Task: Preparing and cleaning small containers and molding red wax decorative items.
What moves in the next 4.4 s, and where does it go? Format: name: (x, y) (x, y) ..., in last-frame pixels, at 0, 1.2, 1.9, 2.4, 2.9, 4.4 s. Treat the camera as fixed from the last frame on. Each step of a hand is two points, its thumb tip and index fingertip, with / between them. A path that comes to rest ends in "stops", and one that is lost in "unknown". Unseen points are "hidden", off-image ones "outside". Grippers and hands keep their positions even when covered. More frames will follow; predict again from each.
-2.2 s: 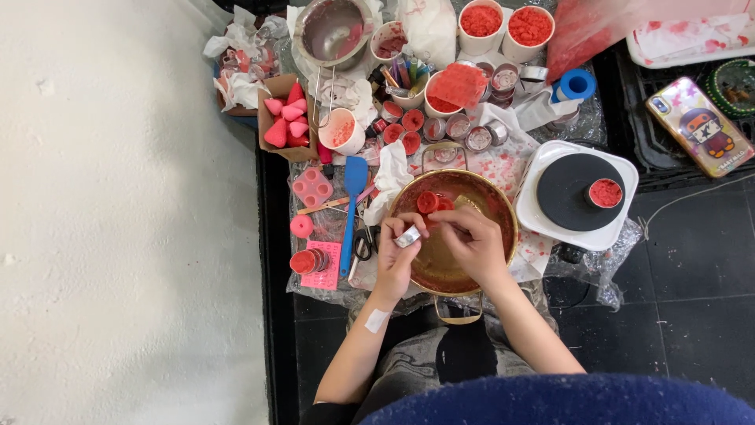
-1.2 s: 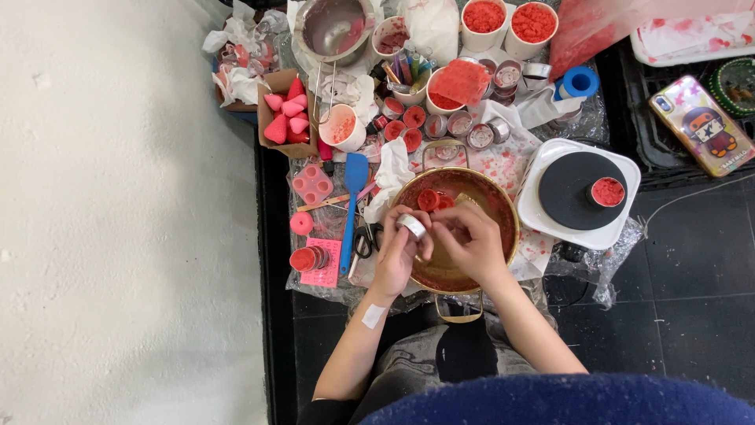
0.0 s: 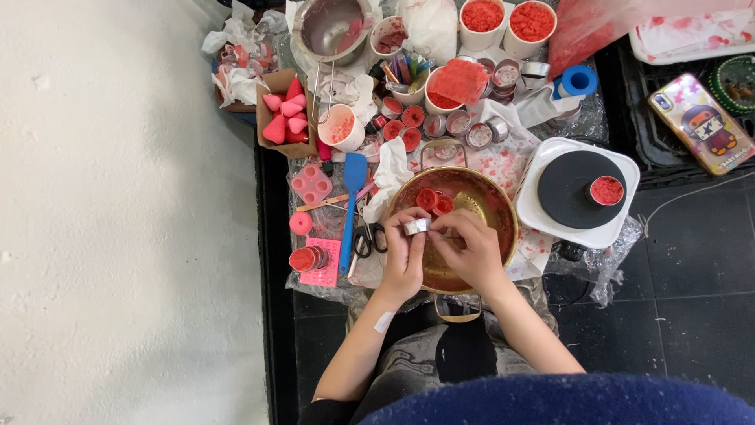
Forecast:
small metal tin of red wax: (415, 227) (416, 220) (417, 212) (444, 212) (431, 212) (424, 225)
crumpled white tissue: (389, 176) (389, 176) (389, 176) (389, 176) (415, 193) (400, 216)
left hand: (422, 234)/(416, 221) (433, 231)/(412, 200) (411, 220)/(401, 200) (391, 189)/(378, 171) (401, 218)/(397, 199) (398, 215)/(409, 207)
right hand: (433, 233)/(436, 224) (434, 233)/(433, 224) (448, 220)/(445, 200) (444, 235)/(449, 197) (433, 237)/(438, 198) (416, 247)/(429, 193)

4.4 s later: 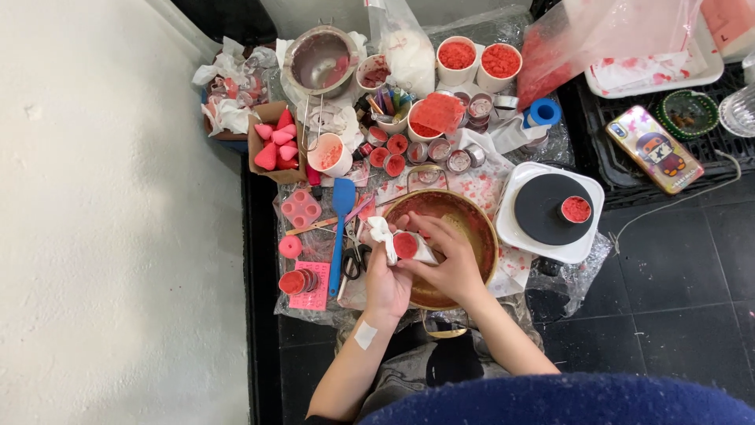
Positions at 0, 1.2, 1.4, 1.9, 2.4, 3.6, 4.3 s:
small metal tin of red wax: (407, 246) (421, 234) (410, 232) (403, 233) (406, 237) (405, 236) (394, 233)
crumpled white tissue: (385, 237) (406, 268) (400, 265) (419, 241) (437, 228) (432, 243) (442, 253)
left hand: (381, 237)/(391, 228) (420, 255)/(413, 221) (415, 251)/(410, 224) (399, 244)/(403, 217) (400, 249)/(409, 223) (396, 249)/(408, 221) (389, 242)/(396, 218)
right hand: (400, 266)/(410, 215) (424, 248)/(424, 221) (427, 245)/(435, 220) (417, 255)/(425, 253) (440, 236)/(443, 222) (418, 252)/(420, 234) (428, 257)/(419, 245)

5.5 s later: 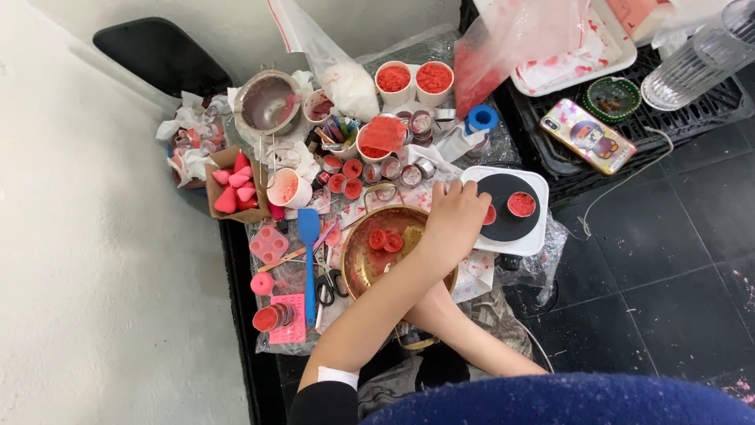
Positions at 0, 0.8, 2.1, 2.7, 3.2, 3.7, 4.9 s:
crumpled white tissue: hidden (379, 260) hidden (250, 276) stops
thin metal blade: hidden hidden hidden hidden (329, 237) (374, 232) (376, 240)
left hand: (476, 213)/(480, 204) (385, 258)/(390, 235) (308, 251)/(298, 228) (327, 229)/(322, 224) (321, 243)/(319, 237) (331, 250)/(323, 239) (375, 244)/(365, 261)
right hand: (385, 301)/(391, 287) (389, 265)/(386, 246) (393, 248)/(381, 230) (384, 255)/(373, 245) (333, 239)/(338, 225) (391, 218)/(391, 215) (388, 247)/(386, 244)

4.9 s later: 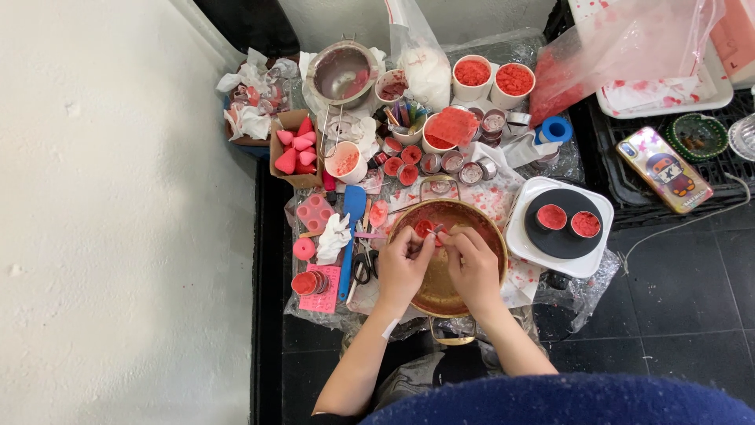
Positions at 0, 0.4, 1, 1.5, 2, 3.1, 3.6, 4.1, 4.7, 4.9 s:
thin metal blade: (435, 233) (436, 232) (424, 234) (429, 229) (438, 233) (449, 249) (445, 252) (443, 252) (445, 243) (446, 241)
left hand: (433, 236)/(419, 251) (434, 236)/(417, 254) (418, 241)/(417, 237) (425, 243)/(420, 238) (433, 242)/(433, 247) (366, 232)/(363, 222) (368, 216)/(368, 207) (365, 225)/(368, 225) (358, 200)/(354, 202) (361, 208)/(355, 200)
right hand: (446, 242)/(445, 239) (447, 239)/(450, 240) (455, 248)/(447, 232) (451, 245)/(444, 230) (446, 245)/(448, 241) (439, 253)/(444, 248) (435, 255)/(444, 246) (438, 255)/(441, 246) (442, 246)/(439, 227) (446, 246)/(444, 236)

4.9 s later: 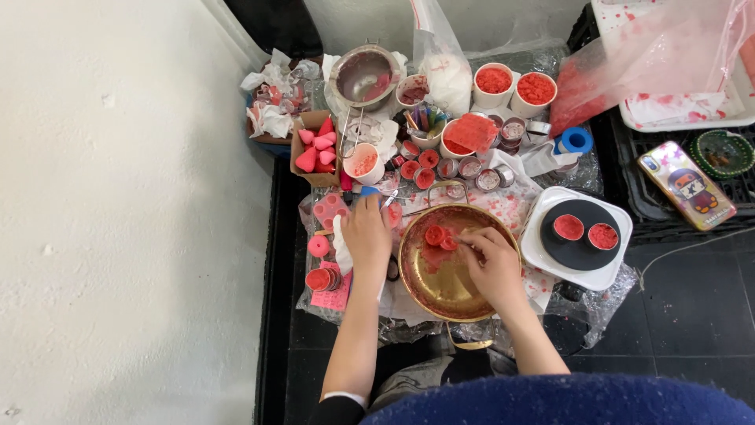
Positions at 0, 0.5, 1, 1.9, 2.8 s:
thin metal blade: (462, 242) (402, 214) (380, 215) hidden hidden
round pink wax ornament: (319, 246) (315, 245) (316, 241) (359, 213) (355, 218)
left hand: (380, 206)/(374, 197) (315, 244)/(300, 228) (320, 253)/(312, 235) (365, 226)/(354, 203) (454, 246)/(436, 208)
right hand: (462, 247)/(460, 237) (413, 217)/(399, 204) (392, 219)/(378, 211) (401, 238)/(394, 222) (588, 294)/(638, 283)

